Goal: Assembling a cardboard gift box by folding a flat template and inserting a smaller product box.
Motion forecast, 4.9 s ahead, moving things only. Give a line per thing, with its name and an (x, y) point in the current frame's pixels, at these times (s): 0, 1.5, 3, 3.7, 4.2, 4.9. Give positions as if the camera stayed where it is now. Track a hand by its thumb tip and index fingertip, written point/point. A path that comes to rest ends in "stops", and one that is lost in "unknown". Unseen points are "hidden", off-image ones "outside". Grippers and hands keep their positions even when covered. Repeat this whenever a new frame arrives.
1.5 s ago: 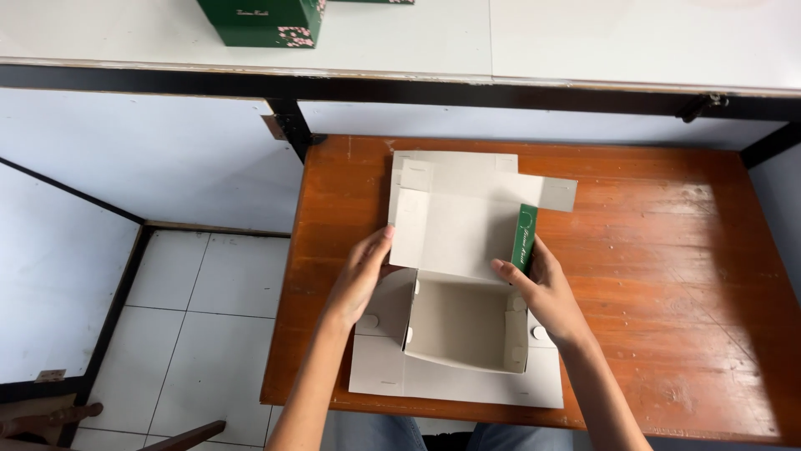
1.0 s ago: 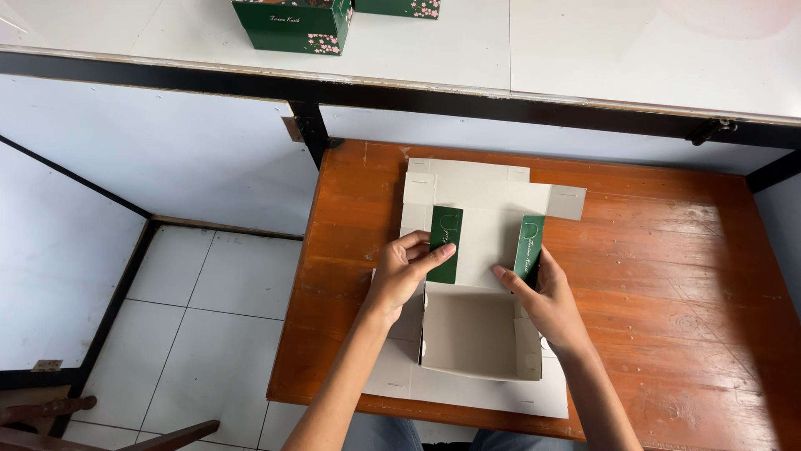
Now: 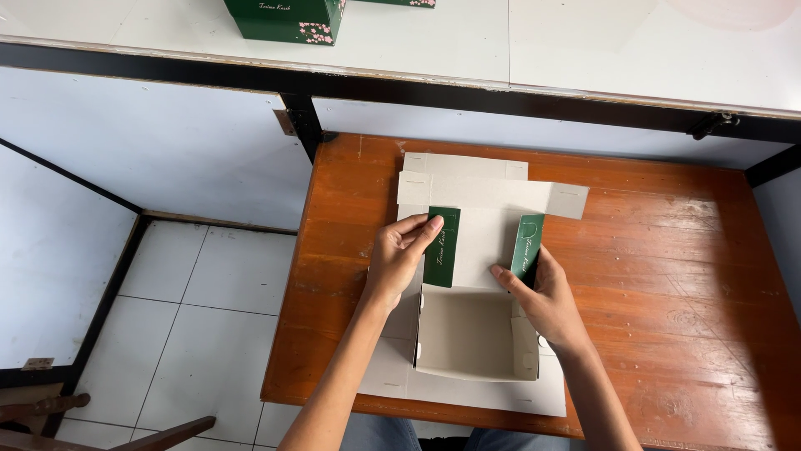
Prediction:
green cardboard gift box with hinged lid: (479, 283) (485, 287) (489, 295) (488, 296) (491, 300) (492, 310)
left hand: (437, 223)/(439, 216) (431, 219)/(435, 231) (452, 189)/(461, 188) (460, 193)/(420, 219) (447, 192)/(472, 202) (473, 256)/(479, 201)
right hand: (495, 269)/(505, 264) (552, 184)/(543, 208) (584, 198)/(590, 200) (411, 280)/(434, 280) (563, 284)/(624, 246) (562, 285)/(583, 249)

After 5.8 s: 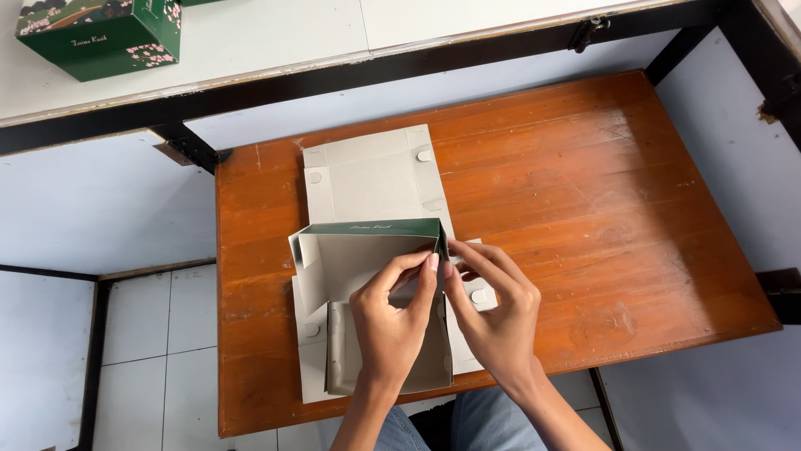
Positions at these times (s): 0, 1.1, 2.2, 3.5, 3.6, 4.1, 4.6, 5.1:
left hand: (431, 262)/(436, 260) (433, 263)/(433, 263) (443, 256)/(429, 237) (422, 247)/(427, 247) (423, 251)/(428, 250) (325, 268)/(266, 238) (306, 276)/(320, 241) (315, 296)/(331, 260)
right hand: (446, 267)/(447, 242) (451, 248)/(445, 247) (456, 258)/(444, 238) (445, 251)/(437, 251) (441, 252)/(440, 253) (442, 243)/(449, 256) (442, 240)/(448, 248) (448, 235)/(452, 240)

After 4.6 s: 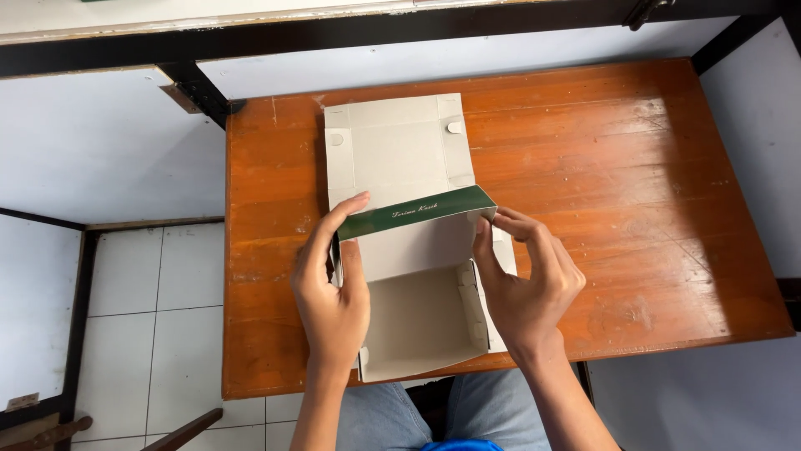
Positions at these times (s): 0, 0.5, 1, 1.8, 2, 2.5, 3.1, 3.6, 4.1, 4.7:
green cardboard gift box with hinged lid: (417, 278) (425, 276) (425, 277) (394, 279) (394, 280) (396, 277) (392, 280) (391, 278) (392, 273) (389, 271)
left hand: (344, 241)/(363, 204) (351, 263)/(375, 226) (350, 262)/(373, 222) (303, 251)/(333, 187) (309, 249)/(332, 187) (305, 238)/(321, 233) (318, 243)/(330, 236) (328, 247)/(328, 253) (334, 243)/(332, 244) (340, 247)/(319, 237)
right hand: (489, 215)/(496, 225) (497, 210)/(500, 217) (498, 213)/(495, 226) (438, 267)/(444, 255) (352, 264)/(358, 242) (360, 248)/(353, 235) (352, 254)/(350, 239) (372, 251)/(357, 245) (362, 243)/(360, 237) (359, 241)/(361, 236)

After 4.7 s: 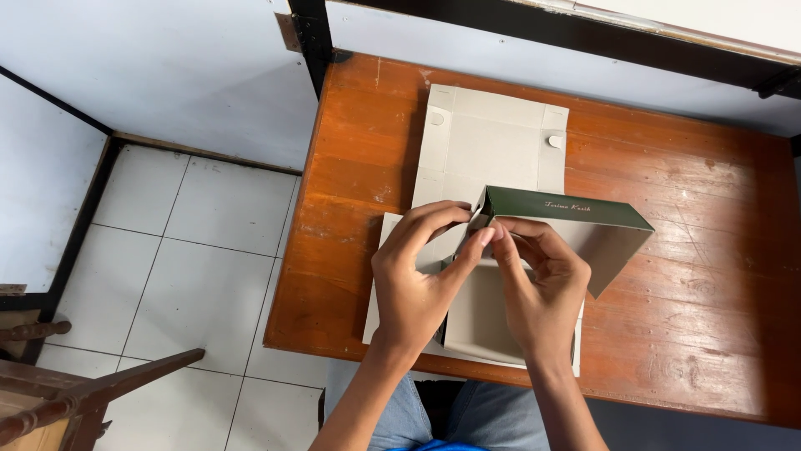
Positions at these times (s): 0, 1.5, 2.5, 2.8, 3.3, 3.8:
green cardboard gift box with hinged lid: (528, 269) (544, 307) (519, 334) (523, 329) (514, 303) (522, 309)
left hand: (487, 231)/(469, 215) (472, 275)/(469, 285) (471, 374)/(467, 336) (476, 367)/(475, 330) (479, 350)/(477, 314) (484, 325)/(461, 273)
right hand: (491, 229)/(489, 226) (625, 295)/(621, 310) (534, 398)/(593, 352) (553, 388)/(637, 347) (555, 362)/(596, 333) (585, 349)/(604, 298)

